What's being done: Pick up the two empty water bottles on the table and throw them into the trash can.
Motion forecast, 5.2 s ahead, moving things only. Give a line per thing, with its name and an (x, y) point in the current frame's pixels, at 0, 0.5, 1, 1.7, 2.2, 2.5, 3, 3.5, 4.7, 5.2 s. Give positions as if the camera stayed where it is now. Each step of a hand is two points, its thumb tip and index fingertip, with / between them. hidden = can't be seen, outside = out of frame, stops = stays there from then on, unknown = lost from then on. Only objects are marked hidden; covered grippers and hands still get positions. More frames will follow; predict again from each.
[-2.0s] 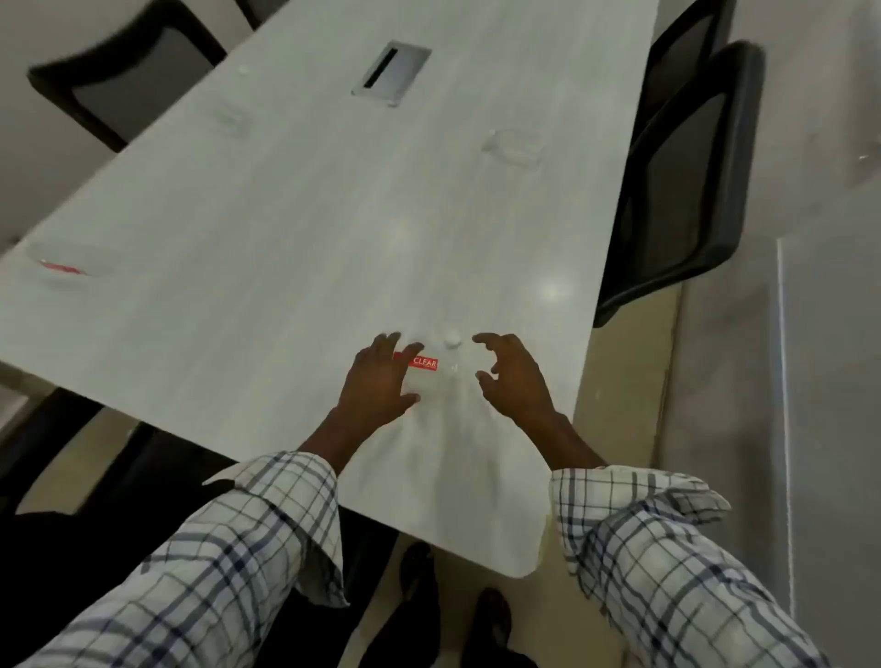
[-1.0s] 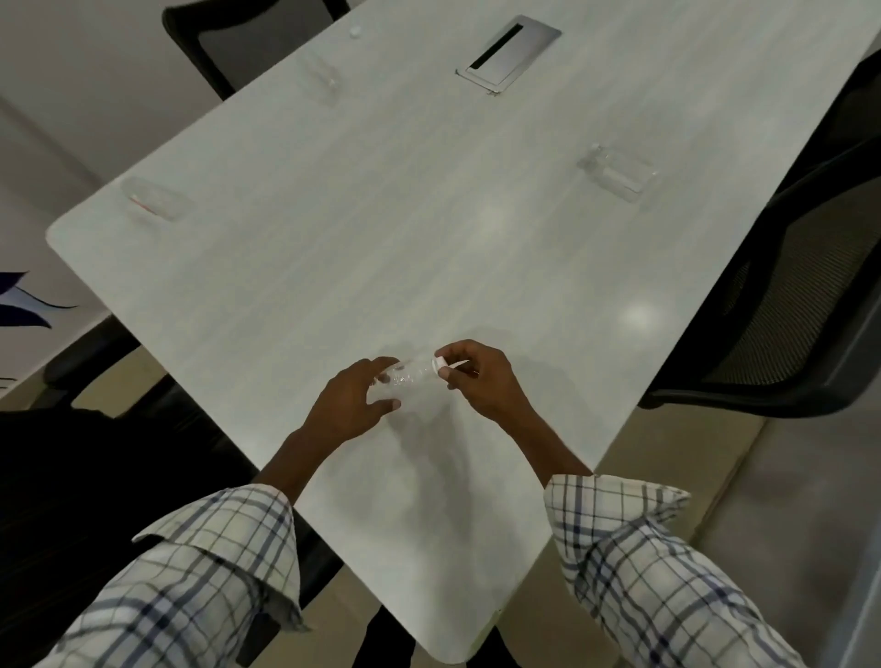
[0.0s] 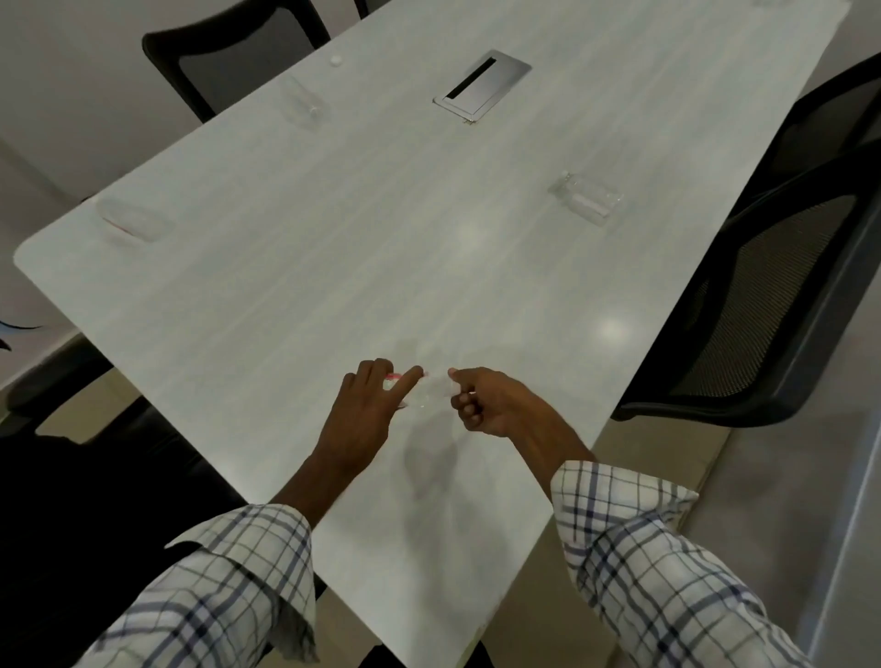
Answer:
clear plastic bottle with red label: (410, 387) (493, 322) (573, 214) (569, 196) (528, 204) (449, 244) outside hidden hidden outside
white bottle cap: (454, 381) (520, 296) (589, 184) (567, 171) (519, 177) (429, 211) outside hidden hidden outside
clear plastic bottle with white cap: (586, 196) (586, 196) (586, 196) (585, 193) (543, 186) (469, 209) (153, 546) hidden outside outside
left hand: (397, 403)/(416, 370) (503, 347)/(476, 309) (595, 235)/(555, 221) (586, 206)/(555, 207) (548, 211)/(514, 214) (475, 250)/(435, 259) outside unknown
right hand: (453, 375)/(454, 389) (561, 292)/(565, 307) (656, 207)/(667, 209) (612, 196)/(627, 179) (572, 193)/(574, 180) (509, 218)/(506, 200) (220, 634)/(220, 551) unknown

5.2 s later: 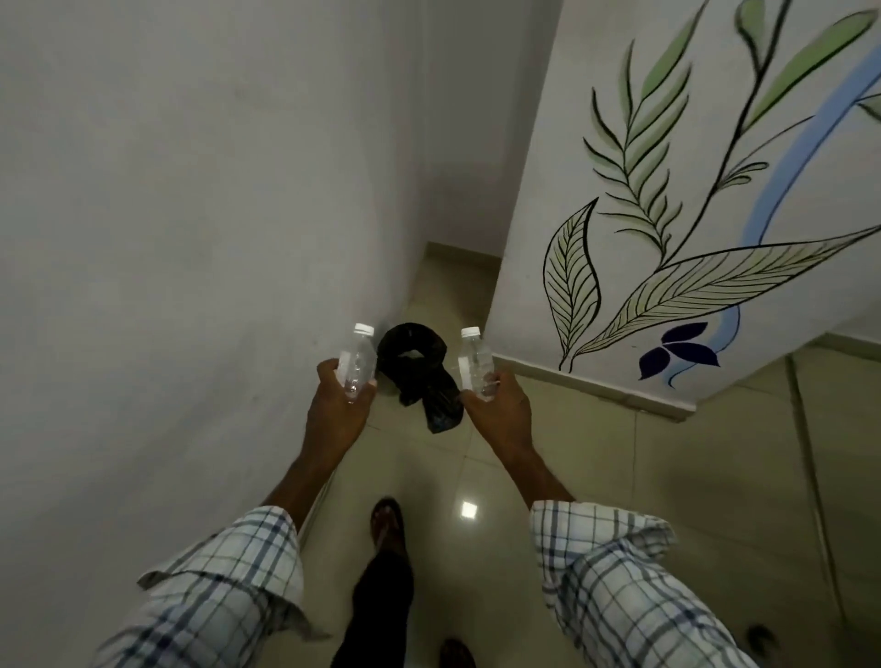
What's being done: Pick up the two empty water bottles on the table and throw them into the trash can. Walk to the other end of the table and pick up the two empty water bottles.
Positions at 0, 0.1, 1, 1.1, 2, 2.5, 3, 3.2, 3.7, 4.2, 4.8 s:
clear plastic bottle with red label: (357, 364) (362, 337) (403, 349) (405, 342) hidden hidden hidden hidden hidden hidden hidden
white bottle cap: (363, 329) (369, 307) (405, 337) (408, 334) hidden hidden hidden hidden hidden hidden hidden
clear plastic bottle with white cap: (476, 364) (469, 342) (417, 353) (420, 349) hidden hidden hidden hidden hidden hidden hidden
left hand: (375, 381)/(345, 363) (376, 354)/(350, 340) (412, 349)/(394, 351) (415, 337)/(397, 346) (424, 319)/(422, 309) (597, 316)/(605, 287) unknown
right hand: (461, 394)/(484, 385) (455, 371)/(474, 363) (412, 357)/(420, 365) (417, 348)/(420, 358) (460, 330)/(470, 333) (655, 347)/(680, 348) unknown

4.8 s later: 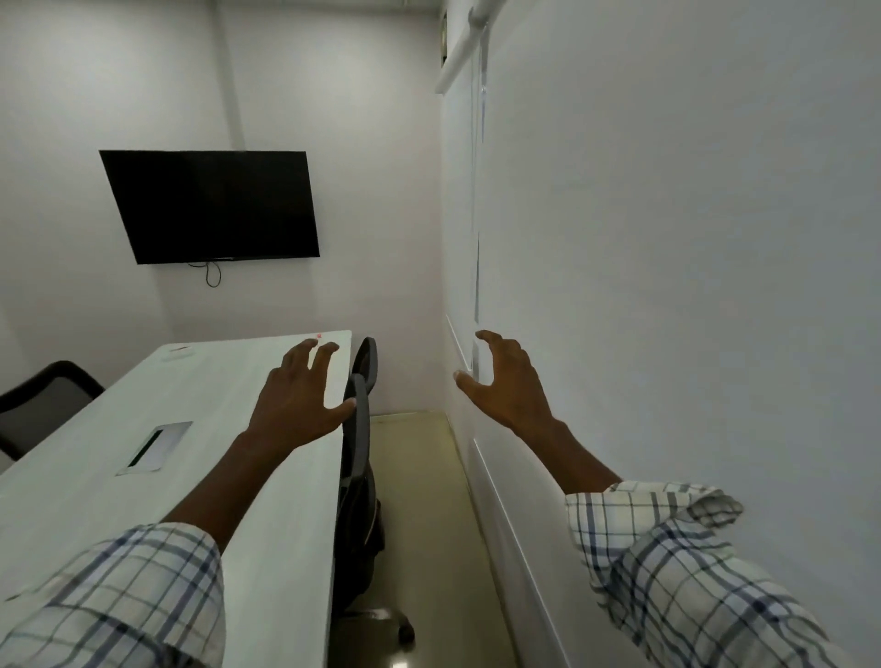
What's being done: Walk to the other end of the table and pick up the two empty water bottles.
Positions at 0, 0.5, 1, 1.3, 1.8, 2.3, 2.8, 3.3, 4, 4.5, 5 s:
clear plastic bottle with red label: (318, 337) (318, 337) (318, 337) (318, 337) (318, 337) (318, 337) (320, 337) (299, 337) (239, 323) (220, 343) (216, 339)
left hand: (354, 401)/(330, 346) (384, 327)/(366, 297) (378, 298)/(364, 278) (371, 285)/(356, 268) (344, 284)/(329, 272) (328, 305)/(312, 298) (315, 330)/(298, 326) (294, 333)/(277, 331) (232, 324)/(214, 322) (194, 338)/(178, 340) (199, 338)/(193, 338)
right hand: (456, 372)/(481, 334) (445, 313)/(459, 291) (416, 285)/(425, 271) (400, 276)/(407, 263) (368, 278)/(372, 269) (343, 302)/(345, 298) (319, 328)/(321, 325) (300, 329)/(296, 322) (242, 316)/(236, 309) (221, 334)/(213, 328) (219, 330)/(211, 324)

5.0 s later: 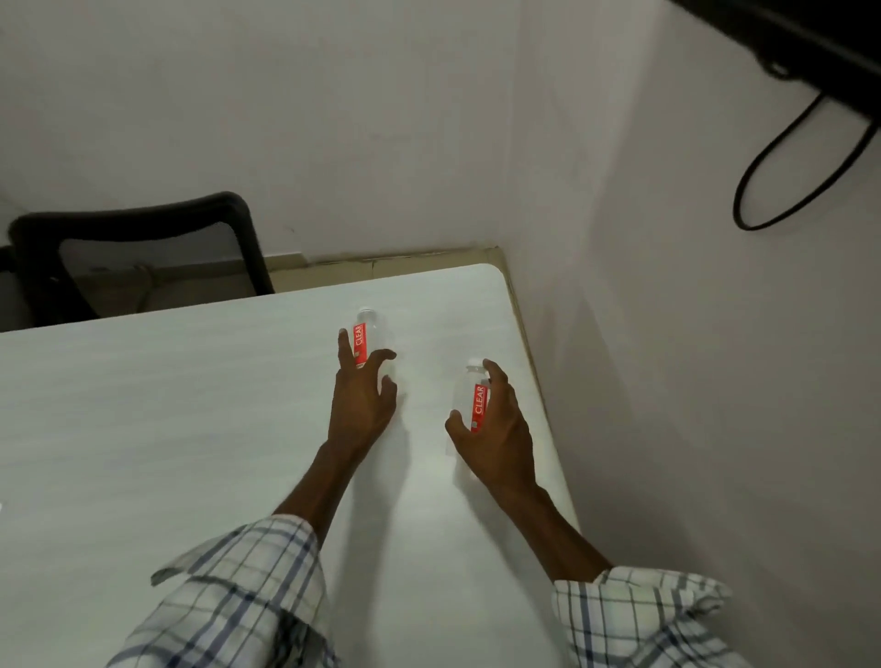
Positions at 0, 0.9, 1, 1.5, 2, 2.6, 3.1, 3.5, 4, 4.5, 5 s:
clear plastic bottle with red label: (474, 402) hidden hidden hidden hidden hidden hidden hidden hidden outside outside
clear plastic bottle with red label: (369, 344) hidden hidden hidden hidden hidden hidden hidden hidden outside outside

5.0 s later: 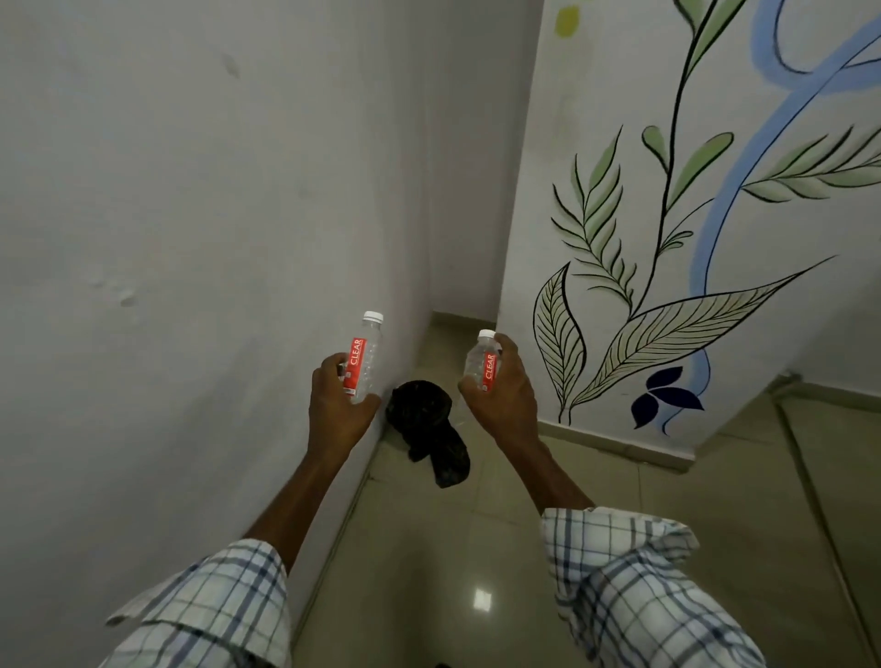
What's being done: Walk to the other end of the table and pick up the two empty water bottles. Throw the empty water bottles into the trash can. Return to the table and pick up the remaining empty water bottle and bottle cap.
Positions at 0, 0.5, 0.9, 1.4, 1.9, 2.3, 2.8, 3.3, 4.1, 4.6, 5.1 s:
clear plastic bottle with red label: (483, 364) (456, 345) (431, 386) hidden hidden hidden hidden hidden hidden hidden hidden
clear plastic bottle with red label: (362, 358) (400, 351) (401, 394) hidden hidden hidden hidden hidden hidden hidden hidden
left hand: (379, 396)/(347, 359) (408, 371)/(392, 356) (408, 406)/(394, 397) (410, 405)/(400, 391) (481, 361)/(480, 337) (641, 337)/(656, 306) outside outside outside outside outside
right hand: (465, 374)/(491, 337) (445, 350)/(459, 334) (421, 386)/(433, 381) (426, 388)/(443, 387) (513, 359)/(540, 351) (716, 362)/(777, 359) outside outside outside outside outside

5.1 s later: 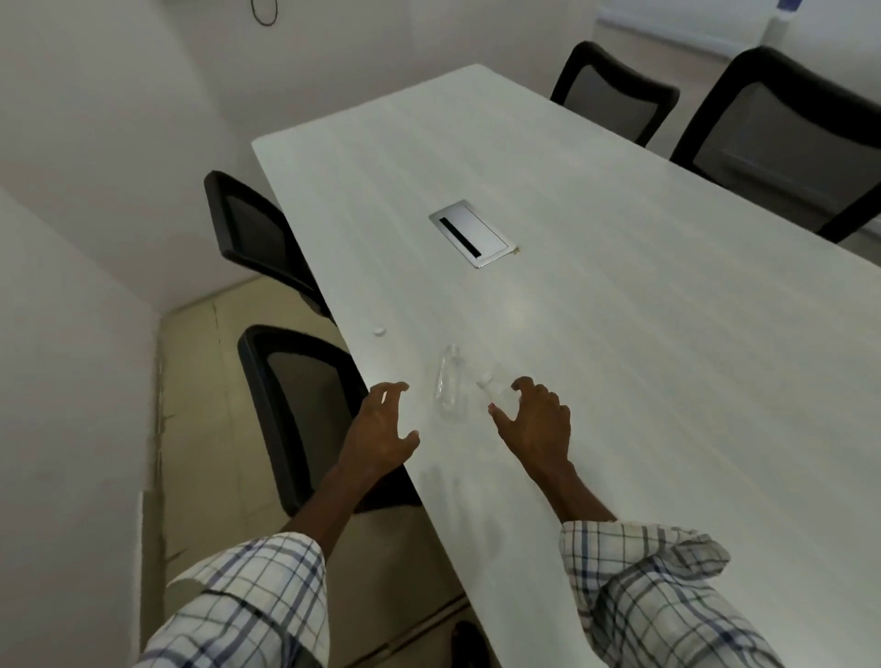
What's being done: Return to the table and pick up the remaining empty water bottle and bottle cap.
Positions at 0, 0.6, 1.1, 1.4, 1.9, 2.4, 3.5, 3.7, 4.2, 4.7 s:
clear plastic bottle with red label: (449, 379) (449, 379) (449, 379) (423, 346) (408, 351) (400, 342) (434, 337) (436, 339) (437, 351) (430, 355)
white bottle cap: (379, 331) (379, 331) (379, 331) (379, 331) (379, 324) (379, 315) (414, 317) (414, 321) stops
left hand: (418, 433)/(405, 388) (418, 384)/(414, 348) (387, 362)/(385, 331) (371, 346)/(372, 320) (379, 329)/(380, 319) (375, 310)/(379, 311) (411, 315)/(413, 317) stops
right hand: (493, 406)/(517, 391) (480, 389)/(517, 380) (422, 369)/(455, 356) (404, 350)/(430, 332) (393, 356)/(411, 333) (382, 347)/(401, 324) (421, 333)/(437, 316) (423, 339)/(435, 318) (431, 334)/(436, 332) (426, 340)/(426, 340)

